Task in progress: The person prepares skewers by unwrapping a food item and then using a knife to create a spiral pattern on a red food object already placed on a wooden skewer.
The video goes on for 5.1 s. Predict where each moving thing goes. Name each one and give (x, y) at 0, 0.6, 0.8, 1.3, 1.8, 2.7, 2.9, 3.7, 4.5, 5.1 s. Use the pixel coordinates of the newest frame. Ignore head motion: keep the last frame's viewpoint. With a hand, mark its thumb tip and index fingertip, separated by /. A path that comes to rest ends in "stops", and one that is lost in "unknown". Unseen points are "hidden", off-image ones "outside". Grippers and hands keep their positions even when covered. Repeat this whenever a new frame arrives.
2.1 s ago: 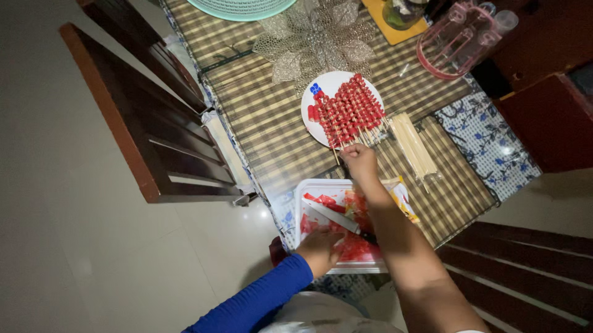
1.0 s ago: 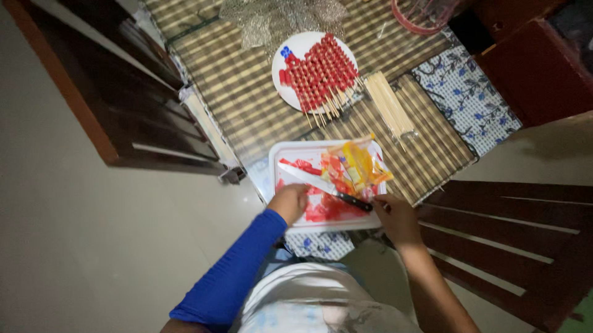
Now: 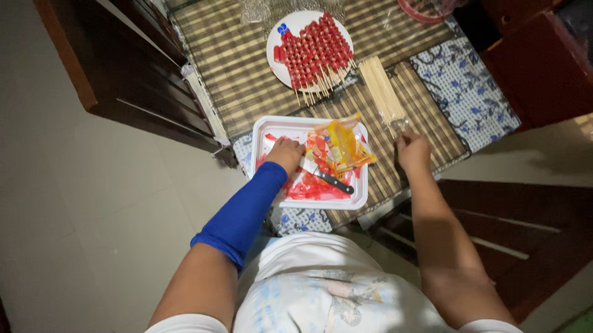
small red hot dog: hidden (298, 141) (284, 133) (286, 133) (298, 137) (299, 129) (302, 129) (304, 128) (308, 130) (310, 133)
wooden skewer: (389, 116) (387, 118) (396, 141) (352, 201) (314, 191) (317, 186) stops
left hand: (298, 157)/(303, 149) (301, 145)/(304, 134) (285, 129)/(285, 119) (277, 132)/(281, 127) (287, 138)/(296, 125) (285, 122)/(293, 115) (287, 121)/(297, 117) (292, 126)/(298, 115) (297, 129)/(302, 115) (299, 134)/(304, 118)
right hand: (398, 134)/(403, 131) (393, 140)/(397, 137) (394, 168)/(391, 166) (367, 235)/(359, 228) (328, 241)/(327, 222) (334, 238)/(328, 218) (332, 238)/(327, 219) (331, 236)/(324, 217) (327, 235)/(320, 219) (323, 235)/(316, 218)

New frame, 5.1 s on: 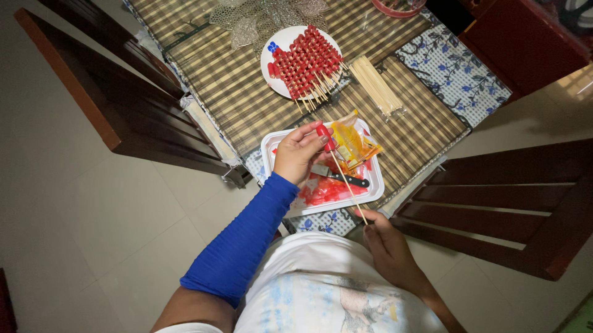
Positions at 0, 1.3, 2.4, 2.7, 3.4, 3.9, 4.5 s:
small red hot dog: (326, 138) (328, 147) (338, 164) (338, 171) stops
small red hot dog: hidden hidden hidden hidden hidden (306, 180) (296, 170)
wooden skewer: (346, 182) (345, 183) (353, 184) (359, 191) stops
wooden skewer: hidden hidden hidden hidden (386, 103) (393, 124) (409, 165)
left hand: (321, 139)/(321, 123) (314, 135)/(324, 131) (305, 193)/(301, 193) (302, 191)/(296, 187) (300, 184)/(294, 182) (306, 179)/(302, 175) (294, 167)/(297, 158)
right hand: (366, 230)/(354, 215) (362, 224)/(350, 212) (367, 213)/(363, 208) (391, 188)/(387, 188) (389, 121)/(394, 122) (399, 142)/(403, 137) (419, 203)/(414, 198)

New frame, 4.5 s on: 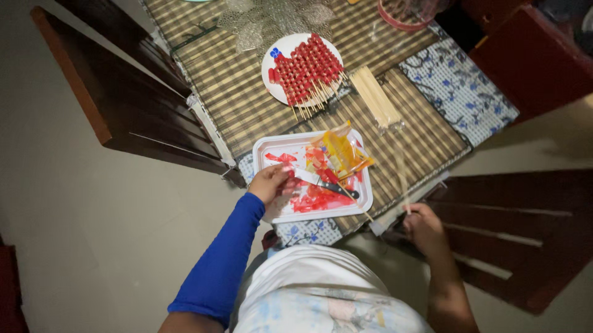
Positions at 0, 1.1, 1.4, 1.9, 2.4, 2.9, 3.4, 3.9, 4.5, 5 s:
small red hot dog: (288, 173) (302, 158) (305, 156) (304, 154) (304, 154) (305, 153) (307, 156) (311, 157) stops
wooden skewer: (403, 178) (330, 199) (326, 200) (323, 204) (323, 203) (322, 200) stops
left hand: (287, 170)/(291, 162) (294, 158)/(304, 156) (298, 158)/(305, 141) (297, 155)/(303, 145) (297, 157)/(303, 144) (299, 157)/(302, 141) (303, 160)/(305, 144) (307, 162)/(311, 146) (307, 162)/(311, 145) (297, 152)/(308, 149)
right hand: (410, 218)/(405, 212) (344, 245)/(336, 234) (344, 250)/(337, 240) (341, 255)/(334, 244) (343, 254)/(334, 245) (341, 254)/(332, 243) (339, 250)/(330, 241) (339, 245)/(331, 236) (339, 241)/(331, 231) (335, 243)/(327, 233)

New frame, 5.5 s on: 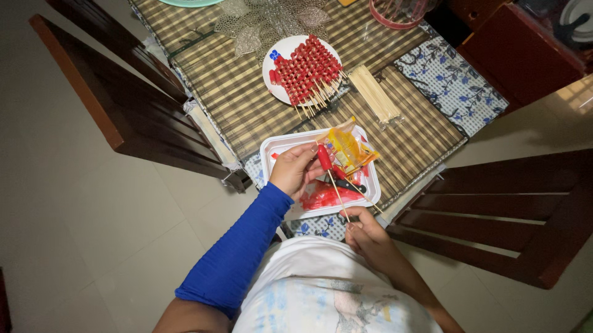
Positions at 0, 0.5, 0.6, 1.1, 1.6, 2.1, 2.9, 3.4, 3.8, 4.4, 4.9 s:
kitchen knife with black handle: (327, 179) (327, 179) (327, 179) (323, 180) (328, 182) (338, 185) (355, 142) (363, 160) (387, 191) (383, 183) (385, 184)
small red hot dog: (324, 157) (313, 165) (306, 166) (305, 186) (313, 189) (308, 181) (303, 176) (319, 156) (332, 151) (340, 152) (344, 156)
wooden skewer: (335, 187) (323, 199) (313, 196) (302, 183) (292, 173) (289, 154) (292, 163) (295, 170) (309, 164) (316, 166) (319, 170)
left hand: (312, 150)/(319, 145) (313, 174)/(320, 168) (306, 177)/(310, 171) (302, 182)/(304, 172) (306, 186)/(309, 182) (300, 177)/(301, 173) (293, 179)/(290, 177) (311, 161)/(313, 150) (323, 160)/(327, 148) (330, 163)/(336, 151) (333, 167)/(338, 157)
right hand: (350, 228)/(342, 218) (338, 233)/(330, 224) (343, 220)/(338, 214) (344, 189)/(342, 187) (346, 192)/(345, 186) (360, 199)/(359, 189) (362, 184)/(366, 180) (385, 196)/(379, 177) (407, 220)/(402, 202) (412, 222)/(404, 204) (415, 222)/(407, 205)

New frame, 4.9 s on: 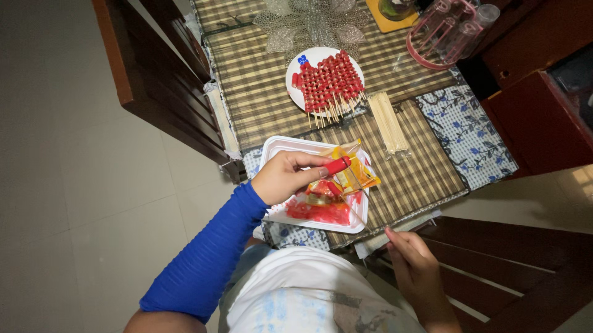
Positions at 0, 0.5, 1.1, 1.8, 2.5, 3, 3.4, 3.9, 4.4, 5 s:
kitchen knife with black handle: (368, 202) (371, 203) (371, 207) (371, 206) (374, 209) (374, 206) (375, 209) (373, 207) (379, 214) (382, 220)
small red hot dog: (336, 166) (337, 167) (338, 167) (340, 166) (346, 168) (347, 166) (349, 167) (344, 165) (345, 174) (347, 179)
left hand: (323, 173)/(331, 164) (323, 177)/(332, 165) (328, 179)/(332, 163) (334, 174)/(338, 157) (335, 181)/(336, 168) (337, 178)/(335, 163) (337, 179)/(338, 167) (336, 175)/(335, 161) (334, 184)/(335, 167) (333, 189)/(336, 170)
right hand: (390, 247)/(386, 229) (392, 250)/(388, 232) (391, 253)/(388, 235) (389, 253)/(388, 235) (392, 257)/(391, 239) (390, 255)/(390, 238) (391, 258)/(391, 240) (388, 255)/(387, 237) (392, 254)/(393, 239) (393, 256)/(394, 241)

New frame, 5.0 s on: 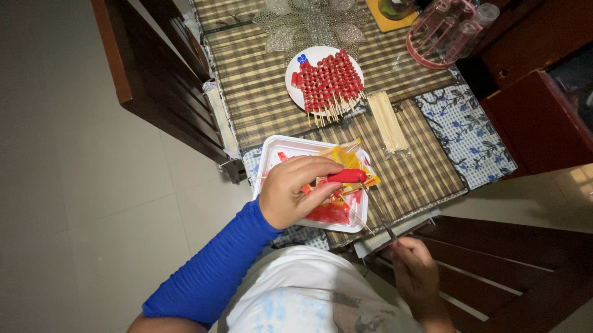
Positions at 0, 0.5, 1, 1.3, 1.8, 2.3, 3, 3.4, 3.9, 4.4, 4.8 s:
kitchen knife with black handle: (382, 218) (382, 218) (379, 218) (377, 217) (378, 216) (375, 214) (372, 212) stops
right hand: (393, 254)/(395, 239) (393, 255)/(395, 242) (389, 254)/(391, 238) (390, 254)/(390, 238) (390, 252)/(389, 238) (389, 252)/(387, 238) (386, 251)/(385, 237) stops

